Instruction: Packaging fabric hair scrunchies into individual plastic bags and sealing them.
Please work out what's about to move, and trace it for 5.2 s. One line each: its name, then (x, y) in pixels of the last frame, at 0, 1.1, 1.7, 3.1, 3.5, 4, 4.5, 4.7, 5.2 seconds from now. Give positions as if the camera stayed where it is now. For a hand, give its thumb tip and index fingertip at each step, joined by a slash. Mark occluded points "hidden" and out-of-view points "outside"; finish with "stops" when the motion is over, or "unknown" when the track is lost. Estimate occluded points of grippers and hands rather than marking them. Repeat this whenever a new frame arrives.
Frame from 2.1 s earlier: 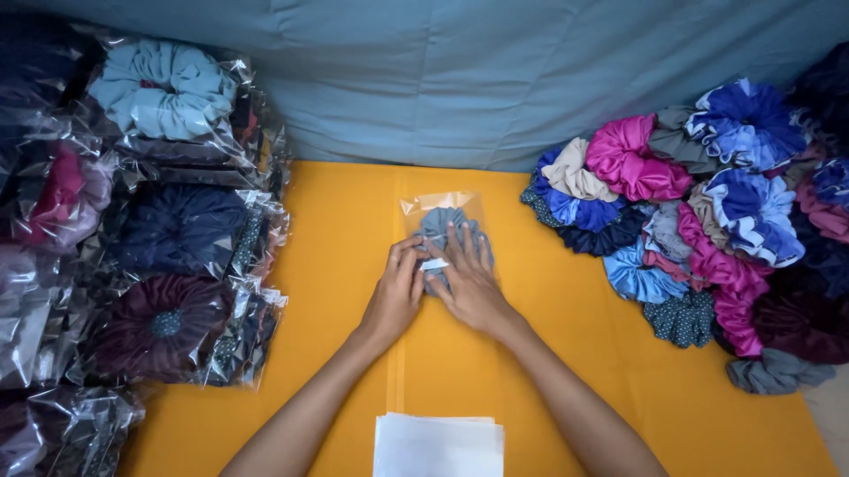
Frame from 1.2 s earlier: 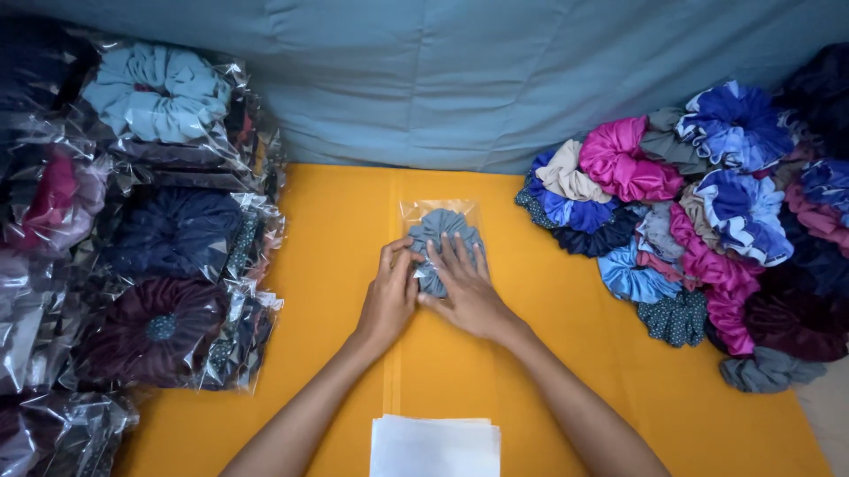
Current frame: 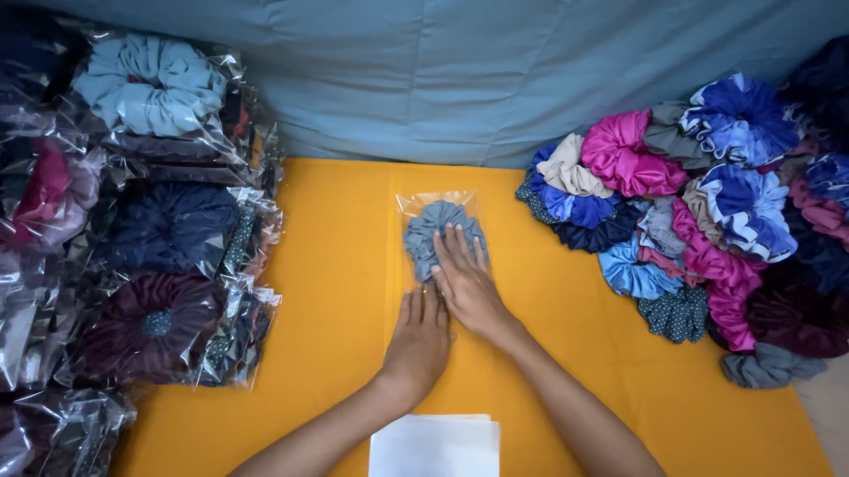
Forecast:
grey-blue scrunchie: (443, 238) (438, 228) (441, 227) (454, 226) stops
left hand: (451, 332)/(441, 294) (451, 347)/(439, 302) (452, 347)/(439, 302) (462, 220)/(464, 209) (446, 201)/(458, 204) (453, 218)/(464, 206) (469, 237)/(468, 211) (469, 251)/(470, 215) (469, 243)/(477, 225)
right hand: (434, 271)/(435, 233) (415, 249)/(413, 217) (429, 264)/(424, 213) (419, 259)/(426, 222) (416, 255)/(420, 230) (425, 253)/(426, 229) (423, 274)/(428, 258) (417, 274)/(420, 266) (431, 287)/(439, 266)

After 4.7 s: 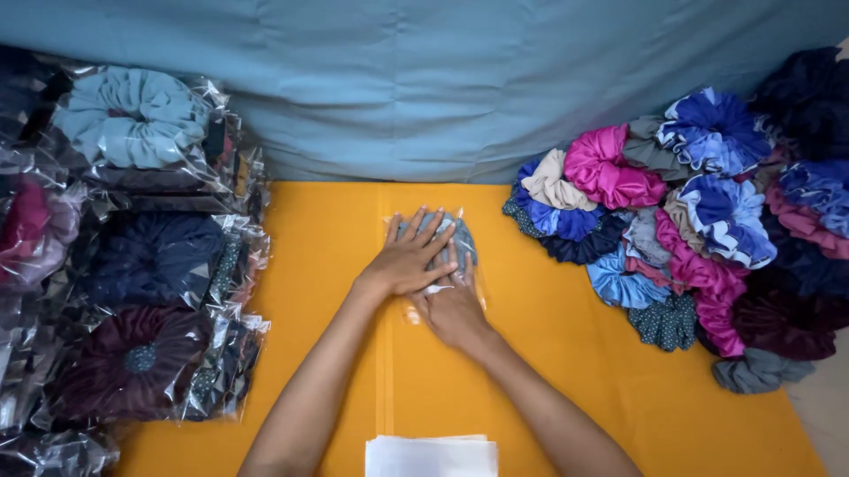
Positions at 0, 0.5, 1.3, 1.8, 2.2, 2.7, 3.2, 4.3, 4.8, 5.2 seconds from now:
left hand: (455, 266)/(455, 229) (456, 259)/(463, 240) (456, 269)/(472, 249) (456, 272)/(469, 251) (453, 274)/(469, 252) (454, 276)/(468, 253) (447, 282)/(457, 262) (408, 280)/(392, 269) (404, 280)/(412, 270) (405, 275)/(411, 255)
right hand: (404, 292)/(408, 282) (420, 304)/(427, 282) (413, 311)/(427, 280) (485, 276)/(490, 262) (487, 280)/(482, 263) (485, 294)/(477, 290) (481, 279)/(479, 273) (485, 272)/(491, 268) (476, 289)/(473, 262) (484, 270)/(476, 247)

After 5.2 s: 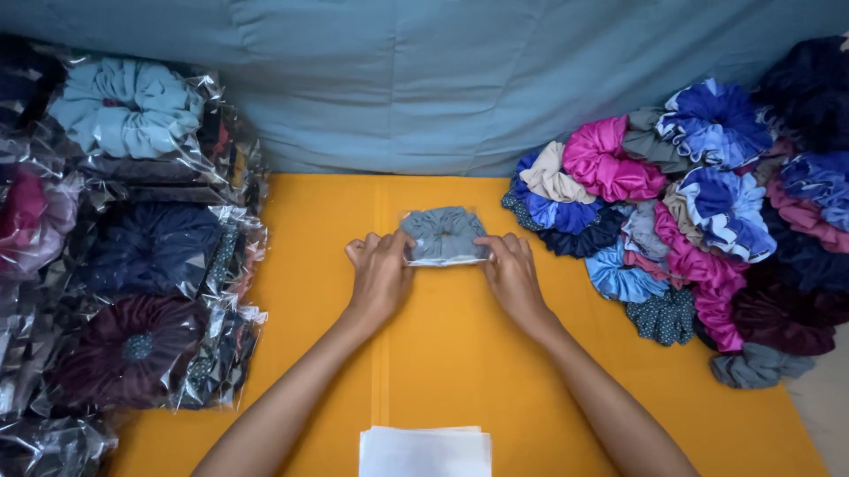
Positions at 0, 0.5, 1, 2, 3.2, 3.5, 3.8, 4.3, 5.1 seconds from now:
grey-blue scrunchie: (443, 235) (442, 253) (440, 268) stops
clear plastic bag: (443, 237) (442, 253) (440, 268) stops
left hand: (405, 270)/(411, 251) (407, 231)/(396, 228) (410, 244)/(398, 224) (443, 267)/(433, 233) stops
right hand: (483, 266)/(476, 243) (478, 224)/(475, 220) (471, 243)/(472, 221) (445, 271)/(444, 238) (446, 276)/(446, 242) (446, 275)/(446, 241) (446, 276)/(445, 241) (483, 247)/(486, 215) (483, 233)/(477, 227)

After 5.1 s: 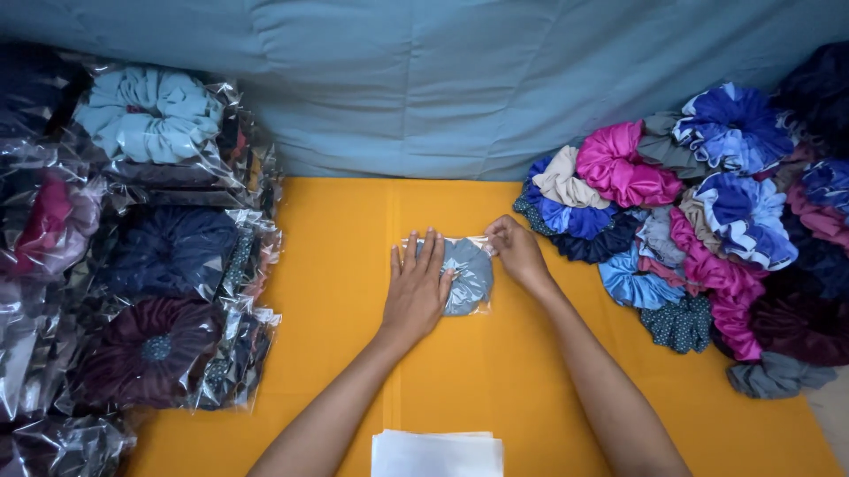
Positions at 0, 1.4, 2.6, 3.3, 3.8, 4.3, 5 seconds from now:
grey-blue scrunchie: (452, 276) (448, 281) (453, 271) (398, 247) (342, 211) (317, 194) (313, 189)
clear plastic bag: (452, 274) (448, 281) (453, 271) (398, 247) (342, 211) (317, 194) (313, 189)
left hand: (451, 269)/(442, 237) (449, 274)/(443, 240) (447, 277)/(439, 261) (398, 252)/(391, 233) (348, 231)/(334, 224) (331, 225)/(319, 209) (331, 223)/(313, 205)
right hand: (494, 239)/(488, 232) (455, 283)/(456, 248) (447, 307)/(447, 258) (404, 284)/(399, 235) (359, 249)/(349, 206) (344, 233)/(331, 192) (344, 231)/(334, 193)

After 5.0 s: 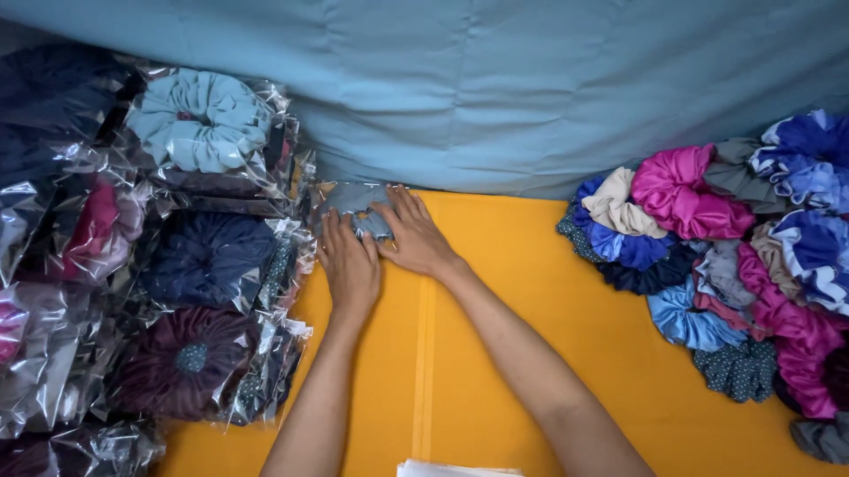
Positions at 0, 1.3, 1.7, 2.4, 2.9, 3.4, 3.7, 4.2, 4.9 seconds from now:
grey-blue scrunchie: (357, 212) (363, 211) (372, 223) stops
clear plastic bag: (357, 212) (363, 211) (372, 223) stops
navy blue scrunchie: outside outside outside outside (674, 52) (622, 90) (542, 157) (485, 229) (478, 276)
left hand: (366, 236)/(349, 217) (375, 234)/(356, 208) (403, 237)/(397, 213) (523, 271)/(532, 258) (539, 245)/(552, 240) (524, 230)/(539, 222) (457, 202)/(480, 195) (434, 232)/(426, 220) (439, 286)/(427, 263)
right hand: (378, 245)/(371, 206) (388, 247)/(380, 202) (488, 219)/(482, 174) (729, 122)/(749, 84) (654, 87)/(661, 58) (656, 113)/(649, 79) (578, 178)/(572, 147) (525, 250)/(512, 228) (490, 306)/(494, 271)

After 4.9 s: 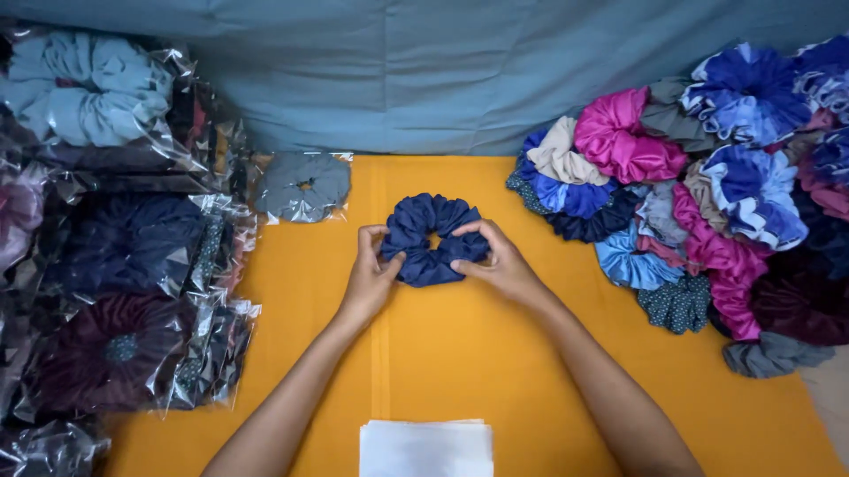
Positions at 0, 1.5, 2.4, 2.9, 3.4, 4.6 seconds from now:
left hand: (400, 254)/(386, 231) (426, 293)/(436, 273) (425, 285)/(438, 275) (440, 287)/(435, 285) (427, 291)/(432, 283) (431, 292)/(433, 285)
right hand: (451, 269)/(454, 233) (464, 278)/(456, 278) (457, 287)/(455, 281) (451, 296)/(464, 276) (467, 273)/(468, 269) (465, 289)/(459, 271)

